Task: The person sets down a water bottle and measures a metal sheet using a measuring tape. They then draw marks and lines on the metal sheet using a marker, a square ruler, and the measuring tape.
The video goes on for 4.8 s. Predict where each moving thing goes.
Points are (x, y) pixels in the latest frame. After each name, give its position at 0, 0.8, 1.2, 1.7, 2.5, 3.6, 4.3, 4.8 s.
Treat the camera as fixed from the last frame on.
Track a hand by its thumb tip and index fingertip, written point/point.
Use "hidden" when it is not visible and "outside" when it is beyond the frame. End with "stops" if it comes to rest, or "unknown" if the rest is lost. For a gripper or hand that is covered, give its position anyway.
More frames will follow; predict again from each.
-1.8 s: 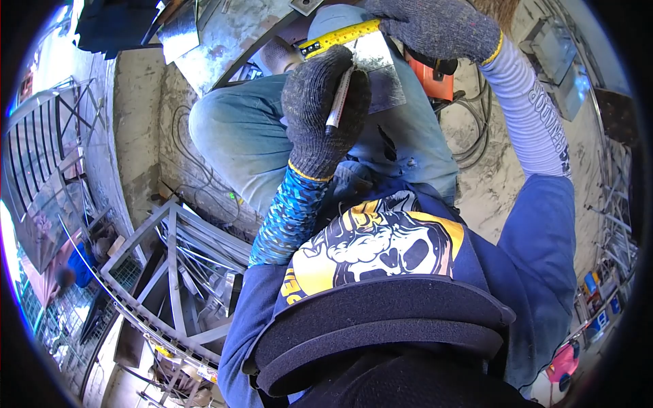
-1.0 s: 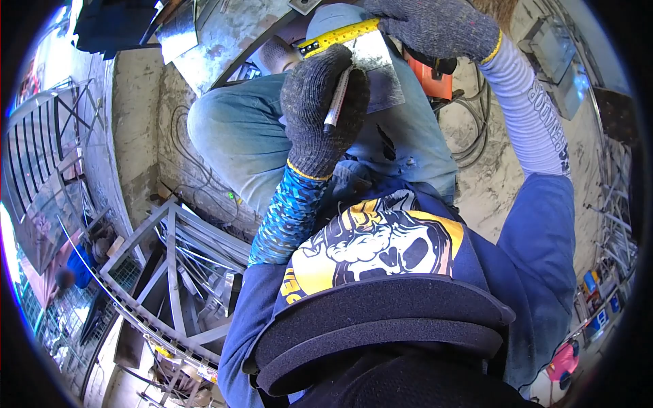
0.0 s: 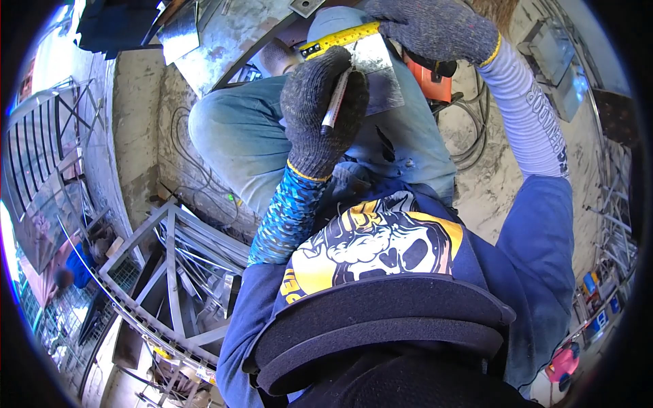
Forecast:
small shiny metal sheet: (370, 73) (370, 73) (370, 73) (370, 73) (370, 73) (343, 88) stops
yellow measuring tape: (345, 37) (345, 37) (345, 37) (343, 40) (375, 78) (381, 13) (368, 7) (364, 2)
white and red marker: (337, 98) (337, 99) (337, 98) (272, 93) (284, 99) (293, 88) (296, 94) (301, 95)
left hand: (359, 79)/(345, 58) (360, 81)/(347, 58) (359, 80)/(346, 58) (294, 75)/(285, 63) (303, 85)/(299, 71) (320, 80)/(295, 60) stops
right hand: (386, 33)/(385, 30) (385, 33)/(384, 31) (383, 33)/(384, 31) (379, 32)/(377, 25) (414, 69)/(415, 67) (360, 41)/(373, 38) stops

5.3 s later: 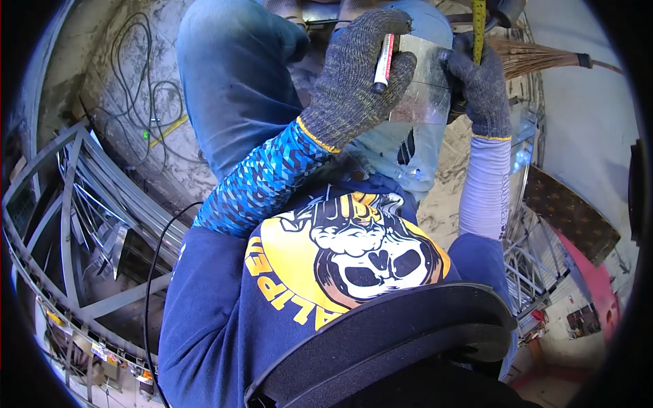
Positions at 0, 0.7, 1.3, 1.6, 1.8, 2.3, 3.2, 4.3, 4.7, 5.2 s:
small shiny metal sheet: (420, 80) (419, 81) (418, 80) (420, 80) (419, 81) (419, 79) (420, 81) (456, 132) (456, 132) (444, 104)
yellow measuring tape: (479, 34) (479, 30) (479, 31) (480, 31) (480, 31) (479, 29) (486, 34) (497, 156) (490, 144) (424, 109)
white and red marker: (385, 62) (387, 66) (386, 65) (384, 66) (386, 66) (387, 66) (384, 64) (569, 175) (483, 139) (389, 116)
left hand: (413, 62)/(408, 28) (409, 64)/(403, 29) (409, 63)/(401, 28) (408, 63)/(402, 29) (410, 63)/(404, 29) (409, 63)/(405, 28) (407, 60)/(400, 26) (585, 203)/(612, 181) (573, 190)/(600, 182) (410, 116)/(435, 99)
right hand: (443, 54)/(454, 57) (442, 53)/(454, 55) (443, 54)/(454, 55) (445, 54)/(456, 56) (444, 54)/(455, 56) (443, 54)/(454, 55) (451, 56)/(457, 51) (507, 162)/(494, 127) (498, 137)/(491, 117) (459, 119)/(458, 112)

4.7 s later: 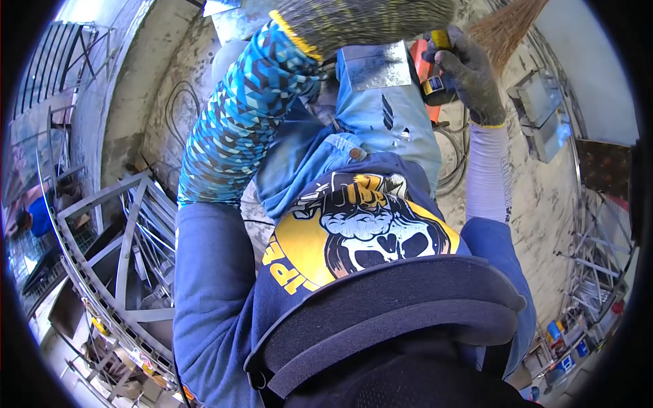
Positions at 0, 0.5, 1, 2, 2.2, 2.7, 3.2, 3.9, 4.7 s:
small shiny metal sheet: (375, 63) (369, 55) (368, 53) (363, 33) (357, 23) stops
yellow measuring tape: (439, 71) (386, 79) (384, 80) (376, 54) (372, 45) (368, 44) (365, 42) (368, 45) (363, 42)
white and red marker: (367, 45) (332, 83) (337, 97) (322, 57) (318, 49) stops
left hand: (453, 8)/outside (351, 78)/(356, 54) (349, 83)/(352, 61) (337, 50)/(326, 29) (334, 43)/(325, 19) (333, 39)/(327, 22) stops
right hand: (434, 57)/(429, 51) (417, 73)/(417, 69) (412, 74)/(415, 66) (405, 56)/(402, 46) (400, 42)/(400, 35) (397, 38)/(395, 33) stops

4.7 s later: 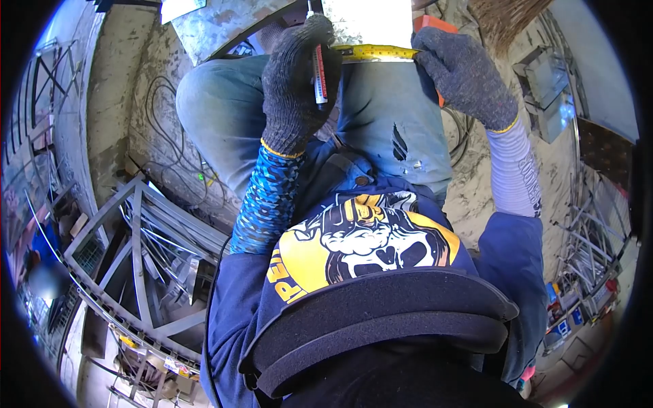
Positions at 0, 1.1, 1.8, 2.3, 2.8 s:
white and red marker: (318, 73) (358, 125) (376, 129) stops
left hand: (335, 54)/(327, 30) (382, 102)/(383, 77) (387, 104)/(396, 81) (383, 100)/(392, 78) (383, 100)/(392, 76)
right hand: (421, 55)/(413, 36) (419, 55)/(412, 39) (425, 61)/(431, 60) stops

